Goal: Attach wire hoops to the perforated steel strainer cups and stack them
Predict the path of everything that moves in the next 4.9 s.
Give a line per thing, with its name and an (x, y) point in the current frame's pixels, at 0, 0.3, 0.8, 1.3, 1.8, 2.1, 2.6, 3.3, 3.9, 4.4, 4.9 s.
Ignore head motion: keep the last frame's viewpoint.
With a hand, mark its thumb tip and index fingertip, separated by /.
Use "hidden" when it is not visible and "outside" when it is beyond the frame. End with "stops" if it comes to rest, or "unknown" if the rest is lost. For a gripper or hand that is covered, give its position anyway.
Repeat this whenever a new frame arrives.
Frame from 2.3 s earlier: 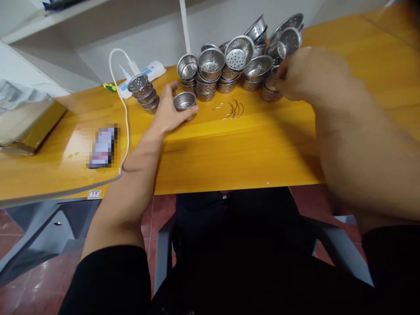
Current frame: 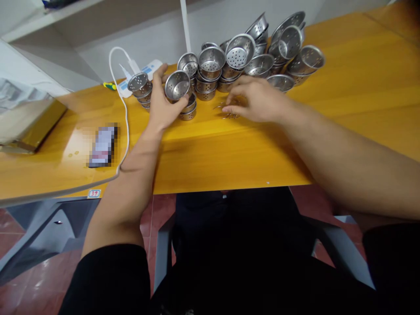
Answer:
perforated steel strainer cup: (280, 83) (280, 83) (280, 83) (274, 85) (270, 87) (262, 81) (209, 97) (207, 96) (169, 75) (175, 85) (175, 85)
right hand: (217, 114)/(226, 108) (219, 122)/(228, 113) (218, 123)/(228, 116) (243, 92)/(248, 91) (268, 99)/(272, 97) (257, 90)/(263, 91) (209, 115)/(212, 112) (212, 108)/(211, 107) (220, 120)/(228, 117) (222, 116)/(227, 113) (253, 81)/(250, 70)

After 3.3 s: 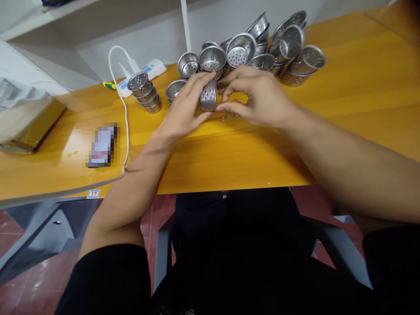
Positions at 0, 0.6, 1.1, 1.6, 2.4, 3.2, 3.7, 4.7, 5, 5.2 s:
perforated steel strainer cup: (208, 95) (170, 75) (175, 84) (175, 84) (176, 84) (183, 89) stops
perforated steel strainer cup: (261, 63) (261, 63) (261, 63) (260, 68) (259, 72) (222, 67) (209, 87) (187, 69) (165, 65) (175, 72)
left hand: (214, 113)/(217, 74) (174, 87)/(152, 53) (181, 91)/(176, 68) unknown
right hand: (213, 108)/(212, 107) (221, 119)/(229, 117) (223, 116)/(227, 113) (254, 80)/(251, 70) (254, 84)/(255, 82) (217, 92)/(220, 95) (215, 107)/(213, 102) (223, 101)/(230, 97) (223, 125)/(229, 117) (222, 124)/(226, 116)

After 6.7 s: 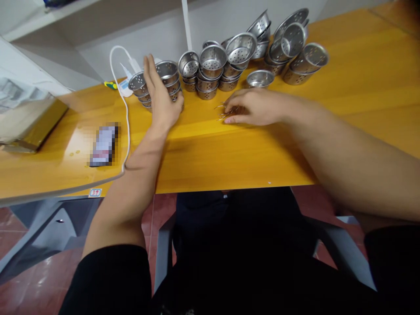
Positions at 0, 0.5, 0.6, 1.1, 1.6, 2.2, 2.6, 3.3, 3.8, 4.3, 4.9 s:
perforated steel strainer cup: (173, 94) (155, 95) stops
perforated steel strainer cup: (171, 87) (151, 87) stops
perforated steel strainer cup: (167, 74) (146, 75) stops
perforated steel strainer cup: (176, 103) (172, 106) (172, 106) (163, 105) stops
perforated steel strainer cup: (260, 80) (260, 80) (260, 80) (255, 84) (256, 83) (257, 84) (214, 97) (209, 103) (204, 104) (195, 109) (196, 109)
perforated steel strainer cup: (241, 49) (241, 49) (241, 49) (241, 49) (241, 49) (241, 49) (241, 49) (241, 49) (241, 49) (241, 49) (248, 41)
left hand: (180, 95)/(152, 53) (213, 110)/(218, 97) (208, 114)/(207, 95) (199, 111)/(187, 91) (195, 112)/(186, 92) (202, 106)/(199, 90) (222, 119)/(218, 83) (219, 121)/(213, 90) (213, 121)/(206, 94) (202, 121)/(196, 94) (210, 118)/(197, 91)

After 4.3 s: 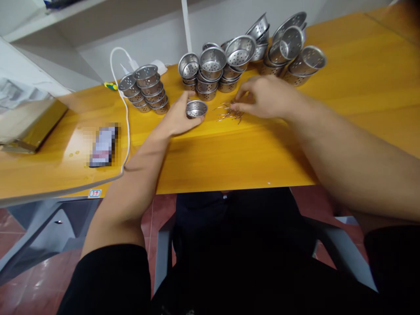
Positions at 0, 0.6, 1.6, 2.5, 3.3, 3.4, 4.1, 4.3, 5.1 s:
perforated steel strainer cup: (240, 51) (247, 43) (206, 93) (193, 96) (194, 106) stops
perforated steel strainer cup: hidden hidden (237, 62) (237, 62) (237, 62) (237, 62) (237, 62) (236, 63) (207, 86)
left hand: (202, 121)/(196, 95) (210, 119)/(197, 92) (211, 114)/(210, 80) (208, 107)/(194, 73) (205, 115)/(196, 91) (201, 106)/(197, 90) (198, 96)/(196, 87) (186, 87)/(192, 84) (212, 107)/(207, 66)
right hand: (230, 107)/(236, 102) (250, 62)/(246, 59) (210, 111)/(205, 99) (222, 109)/(229, 105) (227, 114)/(234, 110) (228, 112)/(234, 110) (235, 85)/(235, 78) (232, 83)/(231, 76) (207, 108)/(198, 104)

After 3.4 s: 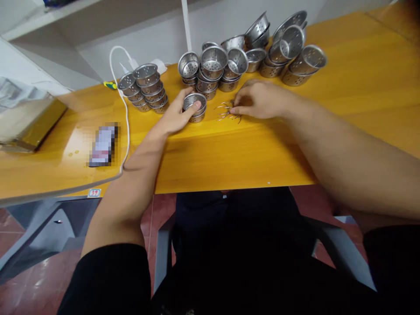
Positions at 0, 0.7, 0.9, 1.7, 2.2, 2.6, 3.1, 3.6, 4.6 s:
perforated steel strainer cup: (237, 62) (237, 62) (236, 63) (207, 86) (205, 89) (207, 93) (188, 86) (195, 97) (195, 99)
left hand: (201, 105)/(197, 89) (198, 96)/(196, 87) (186, 86)/(192, 83) (212, 107)/(207, 65) (210, 112)/(209, 70) (214, 113)/(214, 77) (201, 96)/(188, 56) (206, 107)/(196, 75) (197, 104)/(193, 85)
right hand: (228, 112)/(234, 110) (235, 84)/(235, 77) (232, 82)/(231, 76) (207, 107)/(198, 104) (208, 108)/(200, 96) (212, 104)/(200, 96) (215, 101)/(209, 95) (221, 117)/(221, 112) (218, 87)/(217, 62)

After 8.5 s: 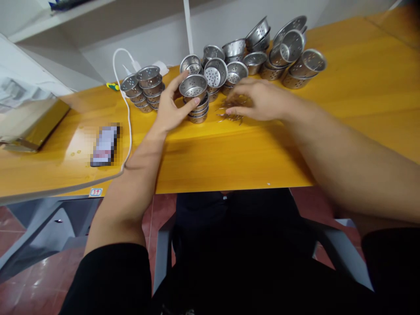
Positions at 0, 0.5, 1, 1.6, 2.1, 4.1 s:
perforated steel strainer cup: (215, 73) (215, 73) (215, 73) (215, 72) (213, 60) (186, 76)
left hand: (195, 105)/(189, 71) (196, 109)/(194, 76) (197, 106)/(196, 75) (191, 99)/(188, 74) (194, 98)/(178, 53) (191, 89)/(176, 53)
right hand: (224, 115)/(219, 104) (211, 120)/(198, 91) (209, 117)/(197, 90) (214, 105)/(204, 93) (217, 94)/(202, 85) (219, 117)/(220, 109)

